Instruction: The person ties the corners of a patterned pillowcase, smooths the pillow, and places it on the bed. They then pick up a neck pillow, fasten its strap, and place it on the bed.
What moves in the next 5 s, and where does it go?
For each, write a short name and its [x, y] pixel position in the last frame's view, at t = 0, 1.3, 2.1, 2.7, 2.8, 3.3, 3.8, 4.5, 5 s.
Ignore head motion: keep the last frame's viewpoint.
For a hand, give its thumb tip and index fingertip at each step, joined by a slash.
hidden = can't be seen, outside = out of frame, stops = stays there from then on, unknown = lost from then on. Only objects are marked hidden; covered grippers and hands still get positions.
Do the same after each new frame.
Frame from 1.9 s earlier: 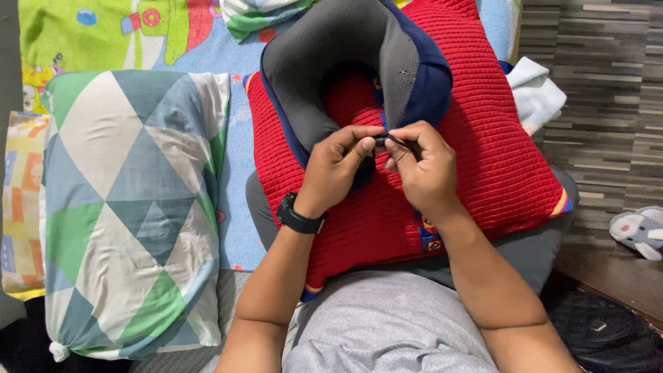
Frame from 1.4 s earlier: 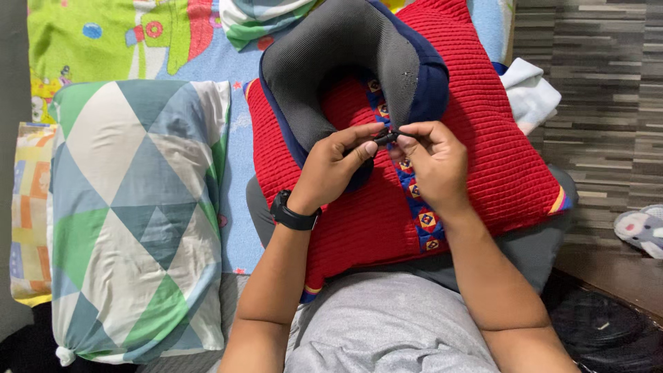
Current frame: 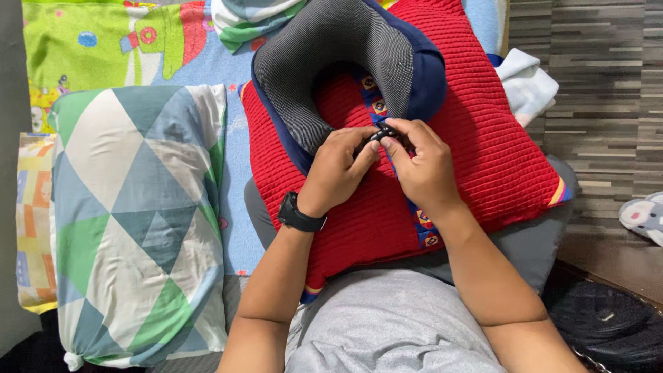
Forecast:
gray and navy neck pillow with strap: [342, 45] [341, 43] [328, 50] [317, 60] [318, 61] [325, 55] [330, 56] [337, 51] [339, 50]
left hand: [377, 145]/[379, 133] [378, 145]/[381, 133] [361, 163]/[370, 144] [354, 168]/[364, 153] [355, 170]/[365, 152] [374, 173]/[368, 156] [369, 163]/[367, 146] [363, 147]/[366, 141] [394, 176]/[389, 145]
right hand: [387, 139]/[388, 123] [387, 133]/[385, 131] [383, 162]/[377, 176] [377, 174]/[370, 180] [378, 175]/[369, 180] [385, 163]/[382, 174] [391, 155]/[388, 164] [405, 158]/[402, 131] [407, 158]/[408, 147]

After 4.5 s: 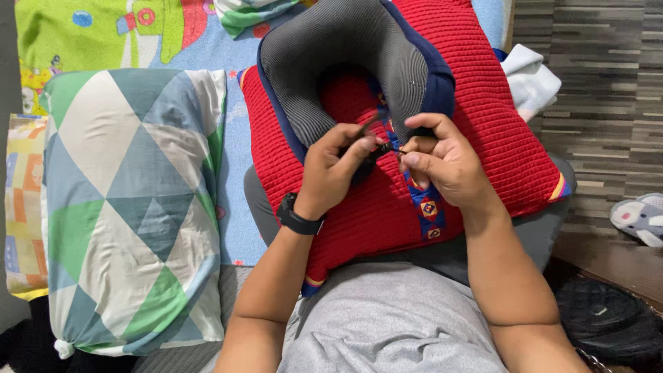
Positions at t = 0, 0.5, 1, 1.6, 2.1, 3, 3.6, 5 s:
gray and navy neck pillow with strap: [347, 44] [349, 42] [350, 42] [355, 42] [354, 31] [347, 29] stops
left hand: [369, 142]/[372, 136] [400, 172]/[397, 140] [391, 143]/[386, 132] [384, 129]/[382, 116] [340, 136]/[354, 77] [377, 158]/[374, 149] [382, 167]/[379, 135] [385, 157]/[396, 142]
right hand: [412, 155]/[408, 127] [413, 155]/[414, 144] [420, 143]/[427, 134] [454, 130]/[462, 122] [405, 164]/[409, 140] [398, 155]/[398, 146] [443, 146]/[444, 126] [413, 158]/[402, 151]

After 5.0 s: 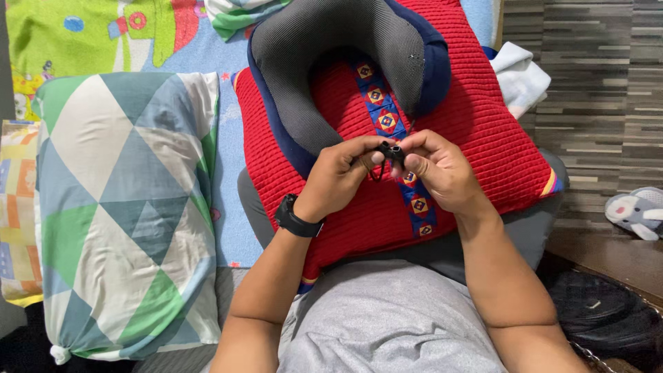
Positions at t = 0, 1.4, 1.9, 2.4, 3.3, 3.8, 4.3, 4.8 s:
left hand: [382, 158]/[393, 143] [398, 158]/[400, 147] [400, 151]/[402, 151] [385, 139]/[390, 143] [393, 145]/[397, 148] [392, 152]/[401, 129] [399, 163]/[400, 135] [399, 160]/[400, 141]
right hand: [410, 157]/[399, 151] [410, 156]/[409, 152] [417, 144]/[412, 144] [410, 148]/[410, 135] [408, 152]/[411, 152] [416, 138]/[414, 162] [412, 143]/[414, 159] [409, 143]/[411, 154]

